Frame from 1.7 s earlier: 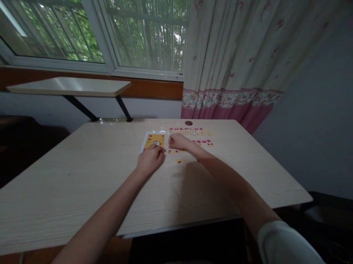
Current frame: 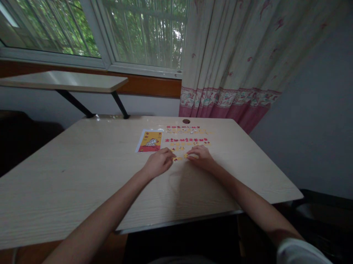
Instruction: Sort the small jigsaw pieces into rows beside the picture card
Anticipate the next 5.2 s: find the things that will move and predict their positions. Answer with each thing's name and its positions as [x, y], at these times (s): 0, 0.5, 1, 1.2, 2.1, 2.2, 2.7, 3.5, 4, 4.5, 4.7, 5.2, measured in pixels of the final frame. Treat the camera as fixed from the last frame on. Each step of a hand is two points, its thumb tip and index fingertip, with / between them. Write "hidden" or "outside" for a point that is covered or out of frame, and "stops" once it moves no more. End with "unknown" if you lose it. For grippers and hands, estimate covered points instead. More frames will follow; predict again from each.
small yellow jigsaw piece: [188, 144] [188, 144] [188, 144] [188, 144] [188, 144] [188, 144] [188, 144] [191, 152] [188, 153] [187, 153] [190, 155] [188, 158]
left hand: [171, 159]/[176, 158] [170, 162]/[177, 160] [171, 162]/[177, 160] [170, 161]/[176, 159] [169, 161]/[175, 159] [168, 160]/[174, 159] [168, 160]/[174, 158] [176, 156]/[180, 156] [184, 155]/[185, 157] [180, 155]/[182, 156] [173, 158]/[177, 157] [170, 158]/[175, 158]
right hand: [188, 157]/[187, 154] [186, 161]/[186, 156] [186, 158]/[185, 157] [194, 155]/[193, 154] [195, 153]/[194, 153] [194, 149]/[193, 149] [190, 144]/[189, 144] [190, 154]/[191, 153] [188, 155]/[190, 152] [190, 155]/[190, 151] [191, 157]/[191, 154] [189, 161]/[188, 156]

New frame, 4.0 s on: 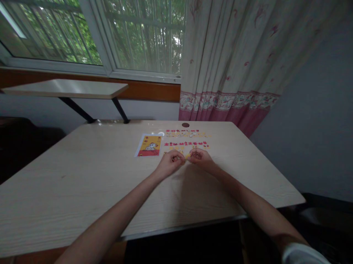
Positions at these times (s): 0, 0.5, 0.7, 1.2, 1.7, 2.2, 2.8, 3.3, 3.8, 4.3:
left hand: [183, 159]/[184, 161] [179, 160]/[181, 161] [172, 162]/[176, 161] [170, 162]/[174, 162] [170, 163]/[175, 163] [169, 163]/[173, 162] [170, 163]/[173, 163] [171, 163]/[174, 162] [173, 163]/[175, 163] [171, 164]/[177, 163]
right hand: [187, 159]/[189, 156] [189, 159]/[189, 155] [190, 162]/[190, 158] [189, 165]/[188, 160] [189, 164]/[187, 163] [196, 165]/[195, 161] [194, 164]/[193, 162] stops

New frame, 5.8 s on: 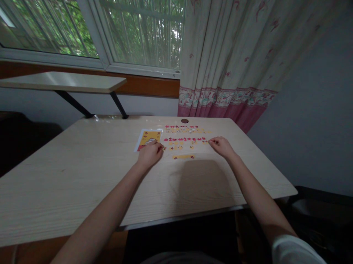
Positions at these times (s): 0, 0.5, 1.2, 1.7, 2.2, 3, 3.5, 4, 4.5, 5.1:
yellow jigsaw piece with red mark: [204, 142] [204, 142] [204, 142] [204, 142] [204, 142] [204, 142] [204, 142] [204, 142] [194, 145] [182, 154]
left hand: [161, 148]/[162, 149] [161, 149]/[162, 149] [162, 149]/[162, 149] [161, 149]/[162, 148] [161, 148]/[162, 148] [165, 150]/[166, 149] [169, 154]/[172, 150] [168, 153]/[171, 150] [174, 154]/[177, 153] [180, 155]/[180, 155]
right hand: [211, 142]/[209, 143] [211, 143]/[209, 141] [209, 144]/[207, 141] [209, 144]/[207, 141] [203, 145]/[200, 141] [210, 142]/[208, 139] [209, 143]/[207, 140] [210, 143]/[208, 142] [194, 146]/[196, 146] [184, 154]/[186, 153]

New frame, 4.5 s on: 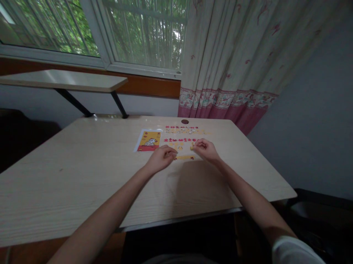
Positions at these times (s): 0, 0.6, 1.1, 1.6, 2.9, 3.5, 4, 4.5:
yellow jigsaw piece with red mark: [194, 146] [182, 154] [181, 155] [178, 160] stops
left hand: [174, 154]/[177, 154] [180, 155]/[180, 156] [178, 156]/[177, 158] [170, 156]/[173, 157] [164, 150]/[164, 150] [165, 153]/[165, 154] [169, 161]/[176, 162] [168, 161]/[175, 162]
right hand: [194, 147]/[196, 146] [184, 155]/[186, 153] [185, 155]/[184, 155] [179, 161]/[181, 161] [195, 152]/[193, 151] [195, 156]/[194, 155] stops

